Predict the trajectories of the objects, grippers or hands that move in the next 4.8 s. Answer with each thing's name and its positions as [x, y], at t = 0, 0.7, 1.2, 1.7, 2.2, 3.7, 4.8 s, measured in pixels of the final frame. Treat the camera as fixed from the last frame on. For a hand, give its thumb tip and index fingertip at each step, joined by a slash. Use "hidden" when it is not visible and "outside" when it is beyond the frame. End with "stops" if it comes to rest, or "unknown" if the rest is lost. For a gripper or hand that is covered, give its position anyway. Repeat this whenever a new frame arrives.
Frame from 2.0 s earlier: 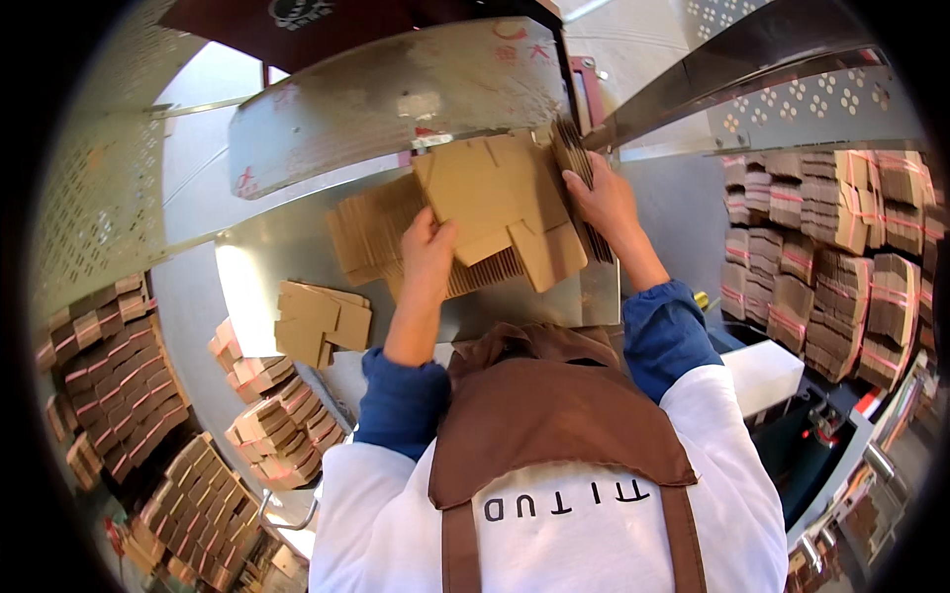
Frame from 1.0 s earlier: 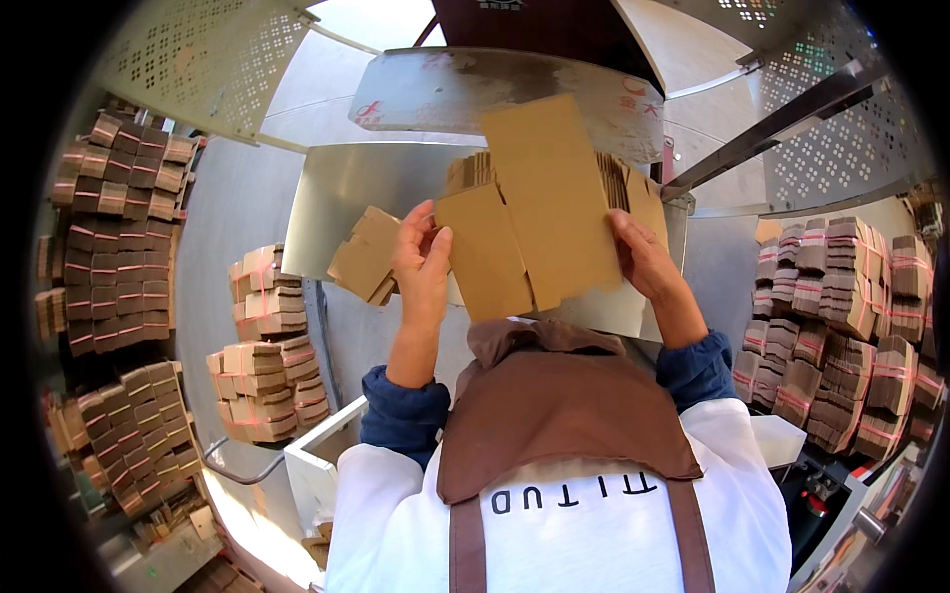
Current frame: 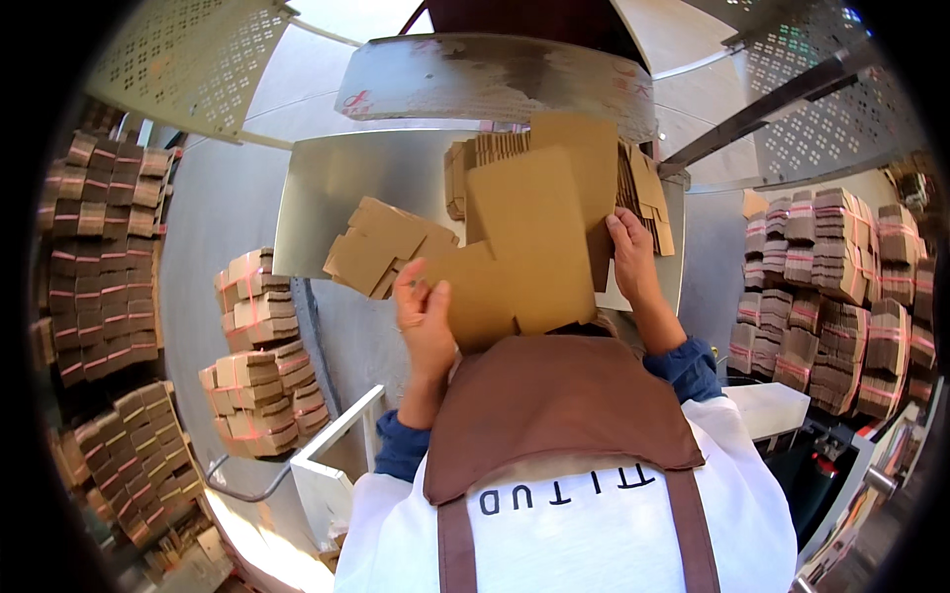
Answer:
flat brown cardboard box blank: [512, 259] [409, 234] [509, 223] [538, 231] [693, 194] hidden hidden
thin bunch of brown cardboard blanks: [572, 185] [554, 203] hidden hidden hidden hidden hidden
single unglued cardboard box blank: hidden hidden hidden hidden hidden [390, 243] [369, 246]
left hand: [434, 285]/[414, 260] [344, 266]/[334, 253] [432, 234]/[420, 216] [486, 267]/[482, 247] [732, 246]/[740, 239] [356, 282]/[355, 280] [314, 309]/[308, 299]
right hand: [611, 217]/[598, 215] [617, 202]/[605, 202] [587, 218]/[576, 221] [594, 258]/[587, 243] [724, 275]/[724, 249] [438, 220]/[440, 212] [401, 192]/[394, 196]

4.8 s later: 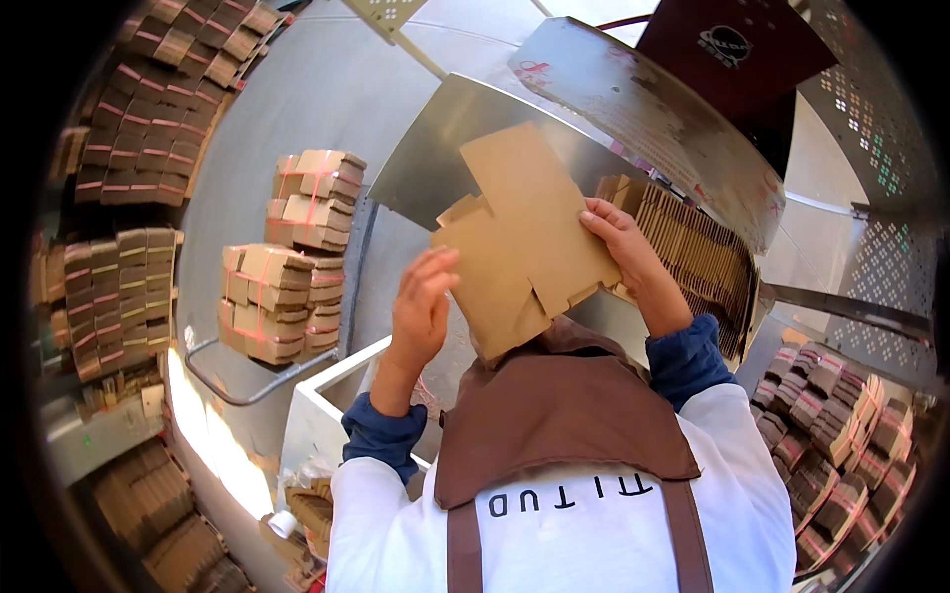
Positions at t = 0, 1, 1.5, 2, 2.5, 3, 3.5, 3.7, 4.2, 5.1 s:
single unglued cardboard box blank: [522, 240] [387, 364] [361, 382] [366, 433] outside hidden hidden hidden hidden hidden
single folded cardboard box blank: hidden hidden hidden hidden hidden hidden hidden [507, 227] [444, 275] [469, 288]
left hand: [449, 283]/[452, 272] [396, 443]/[388, 441] [368, 440]/[347, 438] [378, 483]/[373, 476] outside [308, 440]/[307, 428] [479, 253]/[472, 247] [470, 253]/[464, 251] [405, 295]/[407, 287] [444, 295]/[442, 288]
right hand: [584, 210]/[569, 207] [363, 276]/[365, 276] [303, 311]/[305, 313] [300, 305]/[305, 305] [388, 319]/[397, 312] [511, 273]/[518, 261] [562, 230]/[568, 214] [556, 230]/[559, 215] [486, 276]/[481, 268] [545, 257]/[557, 246]

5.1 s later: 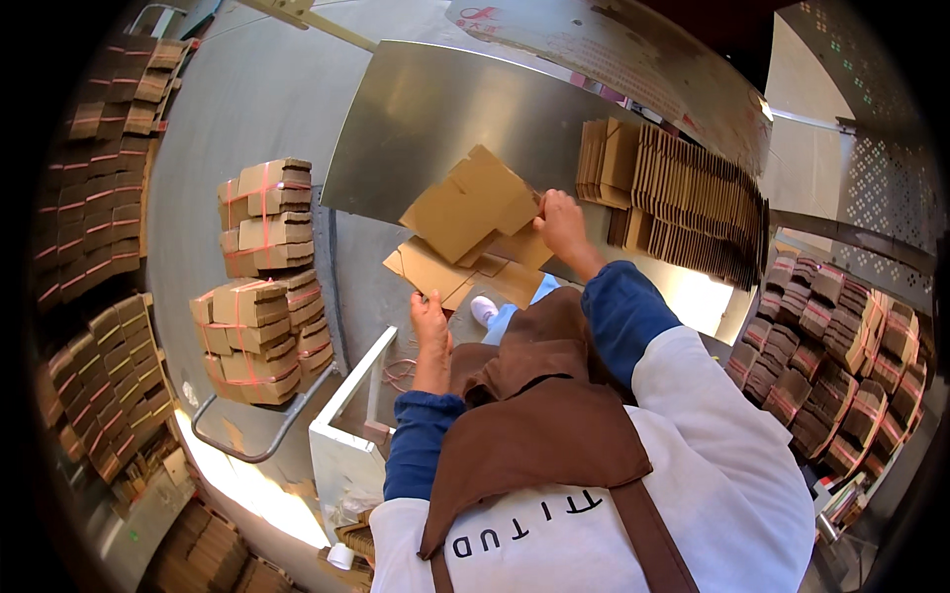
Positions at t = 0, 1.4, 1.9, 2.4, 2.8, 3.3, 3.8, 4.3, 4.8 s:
small pile of folded cardboard blanks: [475, 211] [454, 266] [348, 586] [421, 569] stops
stack of folded cardboard boxes: [492, 571] [492, 571] [492, 571] [492, 571] [492, 571] [496, 565] [494, 564] [509, 583] [522, 581]
left hand: [433, 291]/[428, 283] [436, 306]/[432, 297] outside [461, 538]/[460, 535] [480, 518]/[480, 511] [518, 546]/[528, 550] [512, 550]/[525, 539] [526, 554]/[524, 540] [522, 566]/[522, 555]
right hand: [533, 222]/[543, 208] [497, 226]/[500, 215] [428, 313]/[433, 305] [379, 466]/[377, 457] [400, 537]/[397, 533] [455, 549]/[447, 542] [472, 551]/[467, 539] [514, 577]/[492, 563] [515, 567]/[500, 556]

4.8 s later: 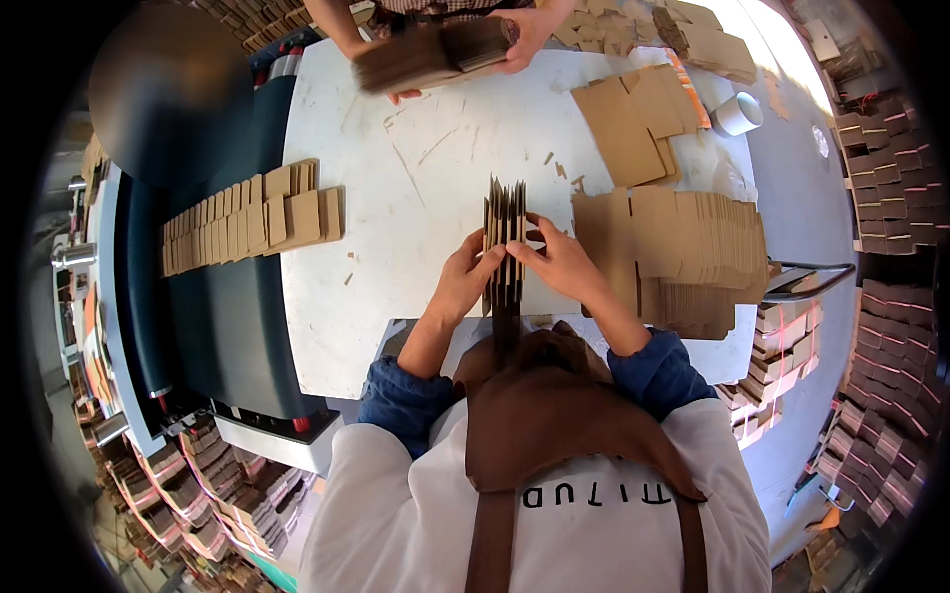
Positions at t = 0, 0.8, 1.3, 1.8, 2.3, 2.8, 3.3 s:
stack of folded cardboard boxes: [505, 259] [532, 257] [688, 264] [728, 302] [745, 400] [588, 587] [561, 579]
few folded cardboard boxes: hidden [491, 251] [544, 127] [624, 145] [624, 145] hidden hidden
left hand: [499, 247]/[491, 233] [498, 248]/[484, 233] [574, 94]/[547, 84] [691, 224]/[690, 217] [712, 316]/[728, 310] [602, 576]/[619, 567] [579, 566]/[585, 562]
right hand: [512, 247]/[530, 218] [537, 257]/[564, 214] [721, 283]/[730, 271] [746, 352]/[756, 330] [698, 460]/[723, 448] [576, 565]/[594, 550] [535, 558]/[548, 547]

